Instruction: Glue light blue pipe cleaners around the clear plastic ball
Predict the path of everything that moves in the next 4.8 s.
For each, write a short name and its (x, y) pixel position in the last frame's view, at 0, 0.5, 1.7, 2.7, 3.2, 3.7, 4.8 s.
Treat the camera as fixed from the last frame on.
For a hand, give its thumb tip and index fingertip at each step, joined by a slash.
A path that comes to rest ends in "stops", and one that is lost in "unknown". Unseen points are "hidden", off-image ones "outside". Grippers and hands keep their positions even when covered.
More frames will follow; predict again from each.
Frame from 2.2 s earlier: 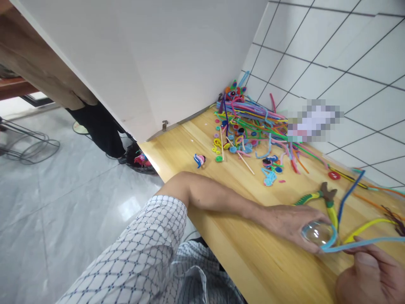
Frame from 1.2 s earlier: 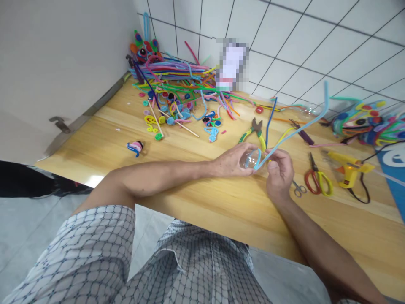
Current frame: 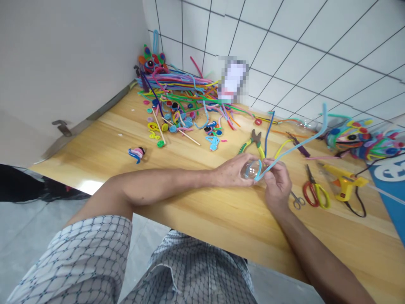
clear plastic ball: (252, 171) (252, 170) (261, 171) (253, 172) stops
light blue pipe cleaner: (286, 154) (284, 153) (278, 170) (300, 159) (293, 156) (280, 153) (276, 153)
left hand: (255, 183)/(260, 164) (257, 183)/(260, 166) (260, 184)/(268, 167) (254, 182)/(261, 164) stops

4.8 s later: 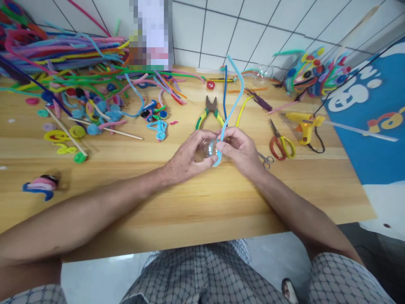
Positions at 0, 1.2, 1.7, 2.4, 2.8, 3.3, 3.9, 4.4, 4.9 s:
light blue pipe cleaner: (228, 120) (229, 120) (228, 121) (226, 124) (226, 123) (225, 125) (223, 124) (218, 122) (219, 124)
left hand: (215, 158)/(217, 141) (215, 163)/(217, 157) (218, 162)/(216, 157) (217, 163)/(215, 157) (217, 164)/(214, 159) (217, 165)/(217, 158) (217, 163)/(220, 151) (212, 155)/(219, 150) (214, 156)/(216, 151)
right hand: (214, 145)/(219, 141) (214, 143)/(219, 140) (212, 142)/(219, 141) (215, 140)/(221, 140) (215, 141)/(218, 138) (217, 140)/(219, 140) (224, 145)/(225, 138) (217, 153)/(215, 145) (217, 153)/(217, 145)

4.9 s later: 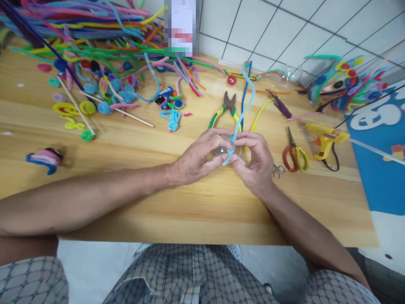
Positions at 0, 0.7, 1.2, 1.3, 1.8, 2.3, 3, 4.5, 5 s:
clear plastic ball: (230, 152) (226, 151) (225, 151) (225, 152) (225, 154) (225, 151) (222, 148) (227, 149) (228, 144)
light blue pipe cleaner: (239, 123) (229, 120) (230, 119) (231, 121) (233, 121) (236, 122) (241, 122) (231, 120) (224, 112)
left hand: (228, 157)/(231, 153) (226, 154)/(230, 145) (225, 156)/(229, 147) (226, 157)/(229, 148) (226, 157)/(226, 152) (226, 158)/(227, 144) (228, 155)/(226, 136) (229, 152)/(224, 134) (229, 150)/(224, 128)
right hand: (231, 154)/(233, 145) (225, 161)/(227, 136) (224, 162)/(226, 139) (224, 163)/(227, 140) (220, 164)/(224, 146) (221, 163)/(226, 142) (223, 164)/(232, 139) (260, 174)/(292, 146) (240, 154)/(253, 130)

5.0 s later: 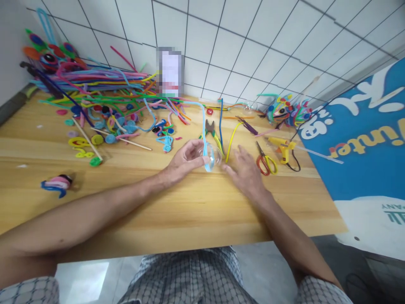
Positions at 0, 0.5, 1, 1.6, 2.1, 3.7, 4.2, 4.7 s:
clear plastic ball: (210, 157) (212, 156) (211, 156) (215, 162) (213, 162) (211, 158) (211, 161) (213, 167)
light blue pipe cleaner: (204, 135) (204, 134) (209, 131) (207, 136) (202, 137) (208, 132) (207, 136) (211, 143)
left hand: (211, 161)/(207, 146) (209, 155)/(208, 142) (210, 169)/(209, 144) (211, 177)/(213, 149) (209, 168)/(210, 149) (205, 153)/(213, 151) (209, 157)/(213, 154) (213, 167)/(214, 158)
right hand: (223, 165)/(229, 146) (225, 167)/(226, 148) (236, 157)/(236, 163) (219, 174)/(221, 157) (258, 157)/(256, 165) (278, 174)/(279, 182) (329, 238)/(310, 245) (325, 218)/(339, 233)

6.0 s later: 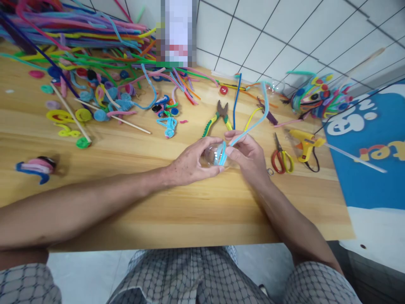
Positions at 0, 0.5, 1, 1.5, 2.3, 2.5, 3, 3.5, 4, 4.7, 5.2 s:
light blue pipe cleaner: (240, 137) (240, 136) (240, 137) (240, 137) (240, 138) (241, 137) (239, 138) (240, 138) (241, 138) (246, 131) (239, 125)
right hand: (223, 148)/(228, 145) (222, 149)/(225, 142) (222, 150)/(224, 143) (223, 150)/(226, 144) (222, 152)/(225, 145) (221, 153)/(225, 145) (223, 151)/(225, 146) (221, 153)/(225, 145) (240, 144)/(232, 142) (261, 116)/(260, 115) (253, 102)/(250, 103)

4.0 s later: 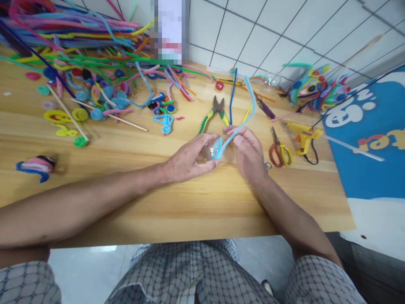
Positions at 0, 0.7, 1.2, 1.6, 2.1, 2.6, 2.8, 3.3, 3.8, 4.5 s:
light blue pipe cleaner: (236, 132) (240, 124) (233, 118) (234, 119) (233, 118) (239, 123) (240, 122) (244, 133) (244, 126) (234, 122)
right hand: (234, 137)/(228, 136) (253, 107)/(253, 107) (244, 93)/(243, 96) (245, 88)/(248, 99) (245, 89)/(251, 92) (264, 79)/(272, 84) (270, 75)/(273, 82) (247, 100)/(241, 114) (251, 97)/(252, 113) (246, 91)/(243, 104)

